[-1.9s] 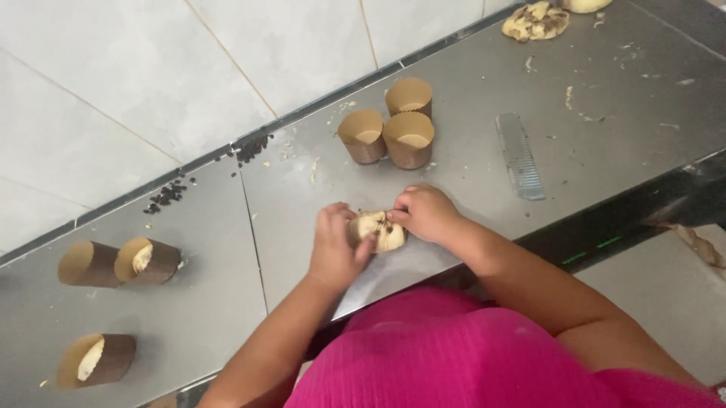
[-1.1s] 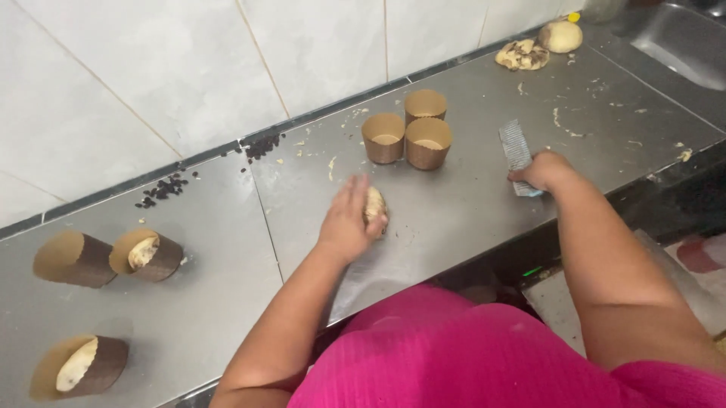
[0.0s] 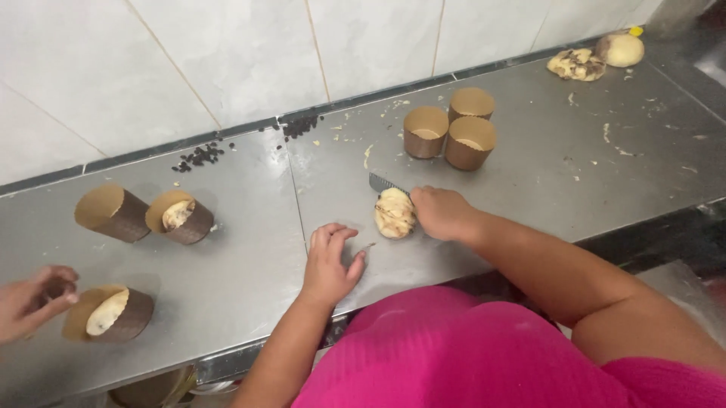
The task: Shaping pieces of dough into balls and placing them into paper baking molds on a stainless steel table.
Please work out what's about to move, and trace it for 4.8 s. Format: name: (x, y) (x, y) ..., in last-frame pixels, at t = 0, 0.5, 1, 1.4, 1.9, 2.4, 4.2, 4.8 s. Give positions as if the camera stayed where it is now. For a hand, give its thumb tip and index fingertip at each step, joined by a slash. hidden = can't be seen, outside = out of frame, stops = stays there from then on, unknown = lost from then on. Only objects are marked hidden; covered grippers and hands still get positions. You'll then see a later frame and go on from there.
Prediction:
chocolate chip dough piece: (394, 213) (387, 228) (390, 191) (395, 204) (399, 205) (408, 210) (399, 225) (399, 225)
ridged metal scraper: (395, 190) (396, 189) (442, 171) (380, 167) (370, 205) (412, 181) (645, 72) (513, 189)
left hand: (362, 254)/(355, 234) (395, 262)/(371, 201) (413, 197)/(377, 175) (365, 204)/(347, 180) (334, 223)/(322, 221) (351, 233)/(344, 227) (73, 124)/(183, 138) (289, 284)/(334, 250)
right hand: (421, 202)/(421, 210) (412, 200)/(410, 188) (458, 188)/(461, 187) (405, 164)/(407, 162) (397, 189)/(397, 189) (432, 206)/(438, 208) (662, 91)/(670, 77) (533, 210)/(533, 196)

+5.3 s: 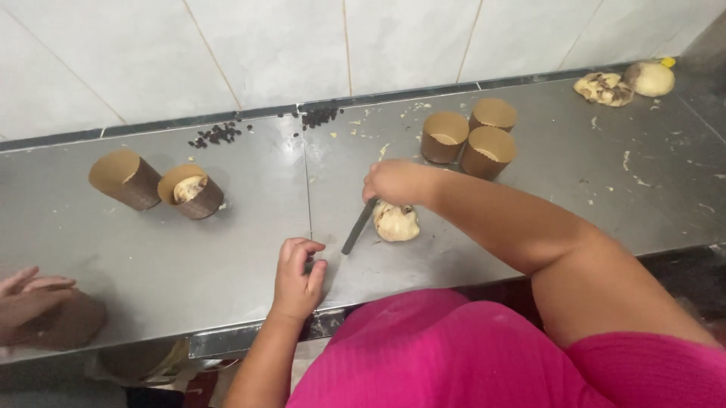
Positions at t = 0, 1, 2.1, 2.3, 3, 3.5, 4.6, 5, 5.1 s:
chocolate chip dough piece: (396, 221) (395, 234) (408, 228) (408, 228) (408, 228) (417, 228) (356, 205) (401, 209) (404, 208)
ridged metal scraper: (361, 224) (391, 195) (583, 167) (541, 245) (362, 231) (422, 204) (418, 162) (440, 197) (438, 200)
left hand: (323, 260)/(322, 247) (313, 252)/(304, 226) (506, 76)/(514, 119) (462, 212)/(480, 238) (323, 286)/(315, 268) (330, 283)/(322, 269) (385, 214)/(356, 195) (405, 179)/(374, 186) (401, 188)/(385, 187)
right hand: (380, 190)/(373, 200) (419, 201)/(423, 207) (625, 181)/(614, 172) (576, 252)/(563, 244) (390, 197)/(367, 205) (453, 221)/(457, 225) (424, 178)/(425, 174) (451, 220)/(454, 215) (444, 227)/(450, 220)

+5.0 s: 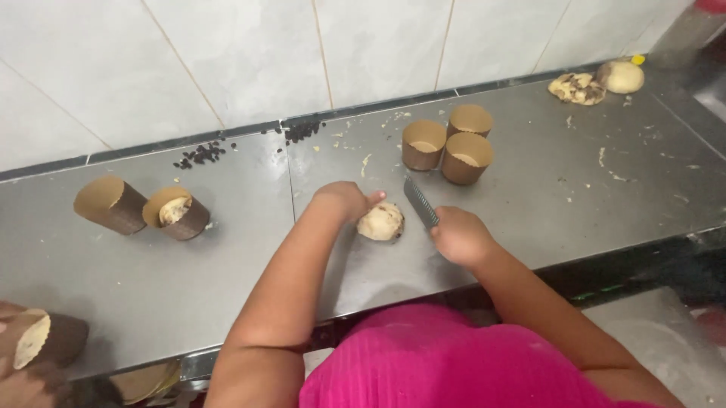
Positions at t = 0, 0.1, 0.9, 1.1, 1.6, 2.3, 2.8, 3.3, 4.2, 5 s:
chocolate chip dough piece: (380, 221) (384, 220) (352, 263) (357, 261) (366, 254) (376, 257) (381, 254) (416, 236) (364, 243) (384, 237)
ridged metal scraper: (422, 205) (420, 207) (351, 240) (372, 201) (349, 238) (337, 248) (362, 261) (411, 220) (366, 217) (372, 226)
left hand: (385, 191)/(358, 198) (383, 199)/(369, 198) (361, 293)/(346, 229) (355, 266)/(327, 219) (359, 286)/(325, 239) (319, 283)/(303, 252) (372, 304)/(364, 283) (385, 234)/(397, 228) (351, 198)/(360, 204) (350, 253)/(357, 234)
right hand: (433, 227)/(437, 221) (427, 234)/(433, 226) (381, 254)/(375, 251) (400, 209)/(392, 201) (371, 231)/(374, 234) (353, 215)/(352, 220) (355, 239)/(357, 245) (441, 206)/(439, 215) (385, 246)/(386, 241) (386, 216)/(392, 212)

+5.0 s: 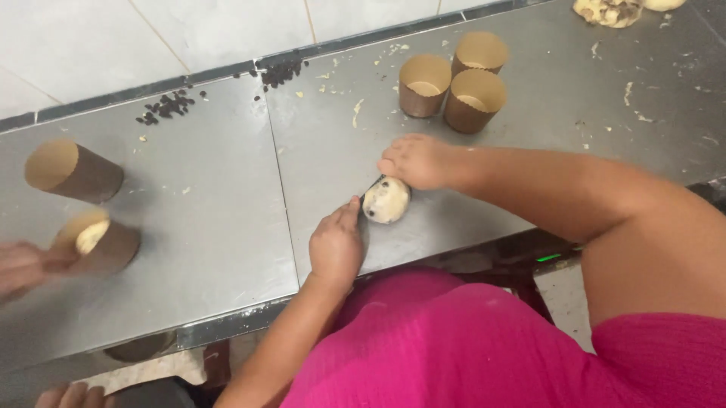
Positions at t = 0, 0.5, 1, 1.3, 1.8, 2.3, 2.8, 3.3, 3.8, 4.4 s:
chocolate chip dough piece: (386, 199) (407, 203) (368, 223) (351, 176) (437, 45) (425, 91) (429, 93) (434, 88) (430, 85) (425, 80)
ridged metal scraper: (372, 187) (411, 178) (365, 215) (448, 187) (618, 143) (618, 145) (620, 144) (614, 145) (608, 155) outside
left hand: (349, 218)/(356, 197) (378, 193)/(388, 159) (391, 255)/(369, 193) (359, 168)/(347, 153) (441, 75)/(446, 35) (417, 106)/(430, 86) (425, 97)/(440, 76) (436, 81)/(435, 80) (447, 78)/(443, 77) (403, 97)/(405, 98)
right hand: (388, 175)/(394, 170) (440, 209)/(446, 208) (385, 242)/(389, 246) (440, 209)/(444, 205) (562, 184)/(566, 183) (563, 188)/(567, 184) (564, 187)/(566, 183) (562, 188)/(564, 182) (560, 191)/(564, 174) outside

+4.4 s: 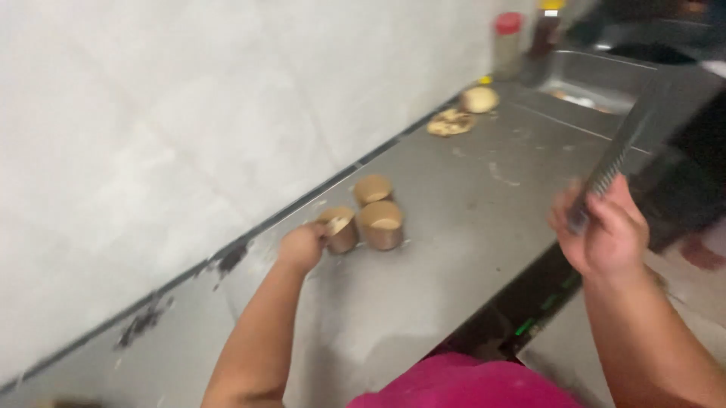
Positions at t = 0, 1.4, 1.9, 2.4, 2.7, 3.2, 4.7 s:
chocolate chip dough piece: (336, 224) outside outside outside outside outside outside
ridged metal scraper: (615, 153) hidden hidden (465, 223) (475, 239) stops
brown paper baking mold: (338, 229) outside outside outside outside outside outside
left hand: (323, 243)/(326, 242) outside outside outside outside outside outside

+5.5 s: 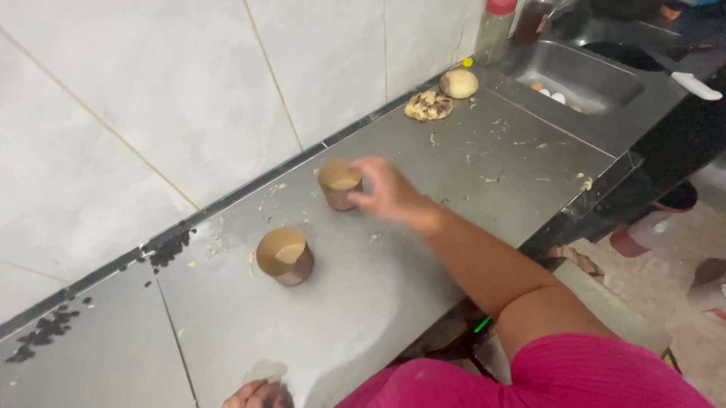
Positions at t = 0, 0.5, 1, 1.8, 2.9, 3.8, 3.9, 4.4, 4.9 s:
ridged metal scraper: (447, 243) (447, 243) (447, 243) (447, 243) (338, 259) (293, 293) (284, 267) (275, 368) (293, 298)
brown paper baking mold: (285, 256) (285, 256) (285, 256) (218, 272) (192, 291) stops
lumpy chocolate chip dough piece: (428, 107) (428, 107) (396, 129) (336, 304) (302, 303) (295, 350) (283, 343) (292, 335) (313, 316)
right hand: (349, 196)/(350, 165) (442, 88)/(448, 81) (386, 138)/(394, 111) (382, 249)/(383, 229) (360, 278)/(356, 260) (322, 289)/(311, 280) (313, 261)/(312, 263) (256, 337)/(257, 344) (331, 296)/(338, 300)

